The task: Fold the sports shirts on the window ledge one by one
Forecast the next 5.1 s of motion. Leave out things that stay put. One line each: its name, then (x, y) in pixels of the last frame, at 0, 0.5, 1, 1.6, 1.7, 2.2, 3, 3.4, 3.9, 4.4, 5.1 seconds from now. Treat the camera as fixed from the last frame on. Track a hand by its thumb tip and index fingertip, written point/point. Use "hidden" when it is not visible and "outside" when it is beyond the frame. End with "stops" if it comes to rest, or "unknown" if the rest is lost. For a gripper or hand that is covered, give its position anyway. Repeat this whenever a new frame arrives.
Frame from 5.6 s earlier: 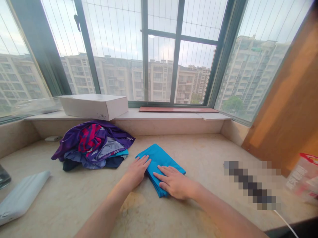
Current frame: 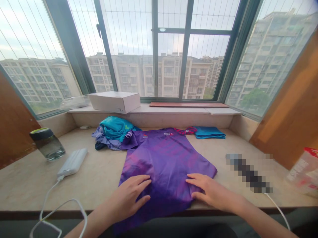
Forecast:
purple sports shirt with pink sleeve: (164, 172) (161, 173) (166, 175) (164, 177) (164, 179) (165, 181) (166, 180) (166, 183) (166, 184) (166, 179) (165, 179)
left hand: (148, 196)/(154, 182) (151, 167)/(155, 160) (158, 149)/(159, 148) (151, 144)/(154, 137) (150, 144)/(154, 137) (149, 144)/(150, 139) (150, 145)/(151, 146) (150, 144)/(151, 145) (149, 152)/(150, 152) (146, 140)/(147, 140) (145, 141)/(146, 140)
right hand: (193, 196)/(185, 183) (191, 188)/(188, 192) (175, 141)/(173, 138) (169, 143)/(168, 143) (168, 153)/(167, 153) (177, 150)/(176, 149) (179, 147)/(178, 146) (174, 154)/(176, 157) (180, 156)/(177, 157) (180, 143)/(182, 141) (186, 154)/(180, 148)

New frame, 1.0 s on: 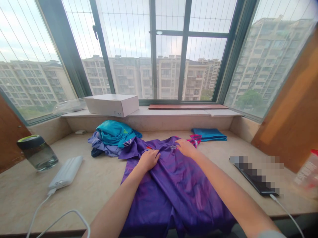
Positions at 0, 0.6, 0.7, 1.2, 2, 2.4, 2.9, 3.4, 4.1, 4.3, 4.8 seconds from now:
purple sports shirt with pink sleeve: (169, 182) (166, 184) (166, 186) (168, 188) (169, 187) (169, 190) (169, 191) (169, 187) (169, 187) (169, 187) (166, 181)
left hand: (160, 154)/(160, 152) (152, 149)/(155, 141) (150, 149)/(155, 141) (150, 149)/(151, 143) (151, 150)/(151, 151) (151, 149)/(152, 150) (150, 158)/(151, 157) (147, 145)/(148, 145) (145, 146)/(147, 144) (142, 143)/(144, 144) (148, 137)/(148, 133)
right hand: (177, 145)/(175, 142) (171, 147)/(169, 146) (170, 158)/(169, 158) (179, 154)/(178, 153) (181, 151)/(180, 150) (177, 159)/(179, 162) (183, 161)/(180, 162) (183, 147)/(185, 144) (191, 159)/(183, 153) (185, 149)/(183, 148) (180, 137)/(180, 132)

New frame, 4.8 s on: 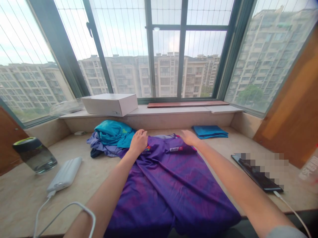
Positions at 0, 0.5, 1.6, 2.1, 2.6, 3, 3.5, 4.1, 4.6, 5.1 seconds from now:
purple sports shirt with pink sleeve: (166, 180) (170, 177) (173, 178) (172, 177) (172, 176) (172, 170) stops
left hand: (146, 135)/(146, 131) (150, 148)/(148, 144) (143, 146)/(142, 142) (140, 144)/(136, 140) (153, 150)/(150, 147) (158, 144)/(154, 140) (162, 143)/(160, 138) (167, 151)/(165, 145) stops
right hand: (179, 135)/(180, 130) (191, 144)/(188, 142) (201, 143)/(201, 142) (218, 147)/(217, 147) (222, 140)/(221, 139) (184, 147)/(185, 143) (191, 139)/(190, 136) (198, 137)/(197, 134) (183, 149)/(182, 145) (188, 138)/(188, 137)

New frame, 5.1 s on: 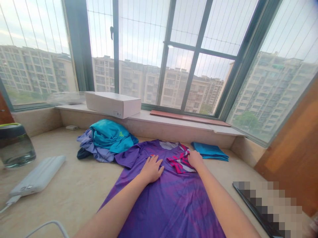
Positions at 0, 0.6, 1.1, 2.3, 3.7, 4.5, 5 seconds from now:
purple sports shirt with pink sleeve: (165, 190) (164, 191) hidden (158, 190) (161, 191) (167, 189) (167, 189)
left hand: (164, 167)/(162, 160) (164, 168)/(162, 161) (164, 167)/(163, 160) (124, 155)/(122, 154) (148, 158)/(149, 152) (147, 161)/(148, 162) (147, 160)/(147, 161)
right hand: (188, 154)/(188, 154) (184, 148)/(186, 145) unknown

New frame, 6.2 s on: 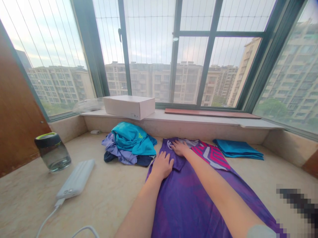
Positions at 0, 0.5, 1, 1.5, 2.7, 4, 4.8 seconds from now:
purple sports shirt with pink sleeve: (191, 187) (190, 188) (191, 190) (191, 190) (191, 190) (189, 180) (190, 181)
left hand: (173, 160)/(170, 154) (171, 157)/(168, 152) (174, 160)/(173, 154) (180, 161)/(179, 156) outside/(171, 211) (172, 139)/(173, 138) (173, 139)/(174, 138)
right hand: (171, 146)/(171, 142) (172, 156)/(171, 152) (195, 163)/(195, 154) (201, 164)/(199, 157) outside/(259, 234) unknown

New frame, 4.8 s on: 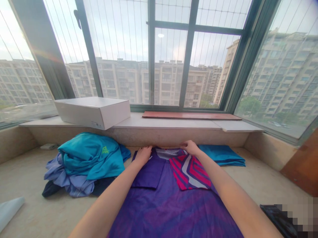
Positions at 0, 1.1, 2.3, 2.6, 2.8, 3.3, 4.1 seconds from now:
purple sports shirt with pink sleeve: (171, 197) (164, 220) (163, 221) outside outside outside (166, 214)
left hand: (150, 151)/(152, 149) (139, 184)/(144, 180) unknown
right hand: (181, 147)/(179, 145) (192, 201)/(191, 196) (197, 150)/(195, 153) outside outside (215, 198)/(209, 191) outside

